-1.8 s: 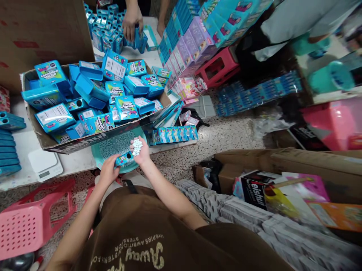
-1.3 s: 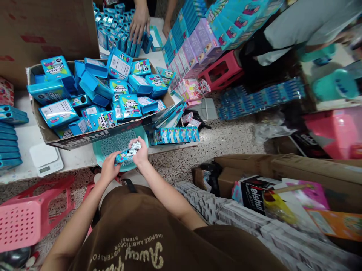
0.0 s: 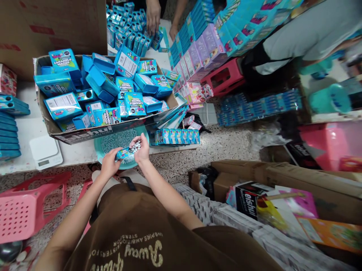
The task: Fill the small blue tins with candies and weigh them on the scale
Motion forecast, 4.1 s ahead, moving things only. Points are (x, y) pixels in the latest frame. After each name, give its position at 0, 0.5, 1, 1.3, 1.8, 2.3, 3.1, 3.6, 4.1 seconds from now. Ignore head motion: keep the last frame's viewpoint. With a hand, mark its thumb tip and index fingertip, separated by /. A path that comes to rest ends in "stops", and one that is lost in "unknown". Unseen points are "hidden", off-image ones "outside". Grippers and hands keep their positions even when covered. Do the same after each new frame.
small blue candy tin: (124, 154) (124, 155) (128, 153) (124, 155) (97, 165) (111, 161) (120, 158) (123, 155) (125, 154)
left hand: (121, 159)/(123, 149) (122, 158)/(123, 149) (122, 159)/(127, 148) (121, 159)/(121, 151) (103, 166)/(95, 161) (113, 165)/(109, 158) (120, 164)/(118, 154) (119, 160)/(122, 150) (124, 159)/(123, 150)
right hand: (143, 132)/(135, 142) (144, 131)/(135, 143) (142, 136)/(133, 144) (146, 133)/(137, 139) (112, 157)/(114, 155) (127, 140)/(124, 147) (133, 135)/(132, 143) (136, 135)/(135, 143) (138, 134)/(135, 142)

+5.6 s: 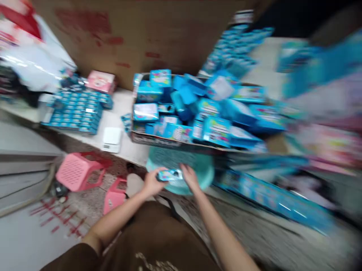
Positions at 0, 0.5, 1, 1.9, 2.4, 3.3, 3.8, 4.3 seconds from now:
small blue candy tin: (170, 175) (160, 174) (157, 171) (173, 173) (176, 174) (178, 173) (173, 177) (128, 153)
handful of white candies: hidden hidden (177, 172) (190, 172) (191, 173) hidden hidden hidden
left hand: (167, 183)/(168, 172) (165, 183)/(158, 171) (156, 180)/(154, 169) (165, 176)/(172, 168) (171, 178)/(174, 168) (176, 178)/(180, 170) (171, 179)/(175, 170) (129, 155)/(127, 150)

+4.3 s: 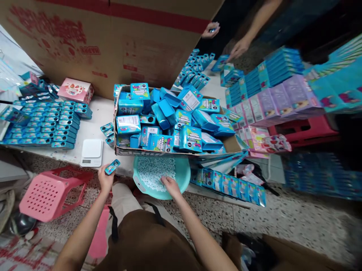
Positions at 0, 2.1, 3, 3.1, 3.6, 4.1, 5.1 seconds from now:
small blue candy tin: (161, 143) (161, 180) (170, 181) stops
left hand: (114, 170)/(111, 165) (164, 187)/(156, 176) (167, 187)/(169, 177) stops

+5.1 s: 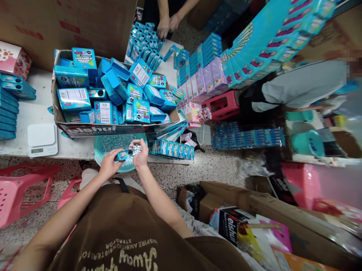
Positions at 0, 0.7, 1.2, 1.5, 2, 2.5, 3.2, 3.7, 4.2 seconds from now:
small blue candy tin: (124, 155) (124, 155) (125, 153) (126, 154) (128, 155) (124, 155) (116, 155) (95, 161) (96, 160)
left hand: (122, 160)/(125, 151) (124, 159)/(125, 149) (124, 157)/(126, 149) (124, 157)/(127, 149) (124, 159)/(127, 150) (125, 159)/(123, 152) (120, 160)/(117, 152) (100, 165)/(90, 159) (102, 163)/(93, 156)
right hand: (141, 140)/(134, 143) (144, 137)/(135, 145) (145, 135)/(136, 143) (145, 135)/(135, 143) (144, 138)/(130, 142) (142, 139)/(129, 142) (137, 147)/(131, 146) (116, 156)/(121, 152) (116, 146)/(116, 152)

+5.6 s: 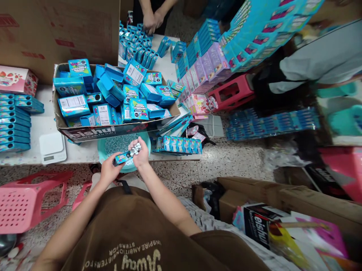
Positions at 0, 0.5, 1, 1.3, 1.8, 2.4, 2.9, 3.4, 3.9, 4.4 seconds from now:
small blue candy tin: (123, 158) (123, 156) (123, 153) (124, 153) (124, 154) (123, 155) (124, 152) (130, 155) (99, 164) (82, 155)
handful of white candies: (135, 149) (136, 148) (136, 146) (135, 145) (135, 146) (145, 149) (147, 154) (145, 157) (134, 157) (126, 157)
left hand: (123, 163)/(123, 154) (124, 161)/(124, 152) (125, 157)/(124, 148) (125, 157)/(124, 148) (126, 157)/(125, 149) (125, 157)/(122, 151) (127, 155)/(124, 149) (124, 160)/(127, 153) (95, 166)/(91, 159) (79, 158)/(75, 153)
right hand: (139, 136)/(136, 145) (140, 134)/(135, 145) (141, 132)/(134, 142) (140, 132)/(133, 142) (140, 132)/(133, 141) (150, 139)/(147, 145) (152, 144)/(150, 149) (147, 147)/(146, 152) (135, 148)/(135, 151) (127, 148)/(127, 152)

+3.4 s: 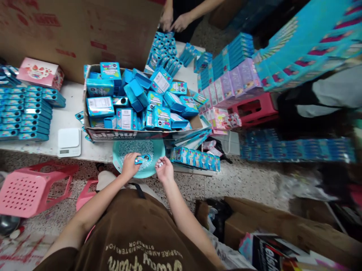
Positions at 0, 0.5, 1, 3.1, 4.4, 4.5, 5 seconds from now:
small blue candy tin: (143, 159) (112, 163) (95, 151) hidden (98, 141) (98, 141) hidden
small blue candy tin: (100, 107) (100, 107) (100, 107) (113, 118) (142, 158) (140, 159) (142, 152)
handful of white candies: (159, 164) (148, 161) (139, 161) hidden hidden hidden hidden
left hand: (138, 164)/(142, 157) (111, 166)/(107, 158) (93, 154)/(90, 149) (106, 118)/(95, 111) (135, 164)/(141, 154) (136, 163)/(141, 154) (139, 158)/(141, 149)
right hand: (163, 155)/(161, 159) (150, 153)/(150, 156) (141, 152)/(140, 156) unknown

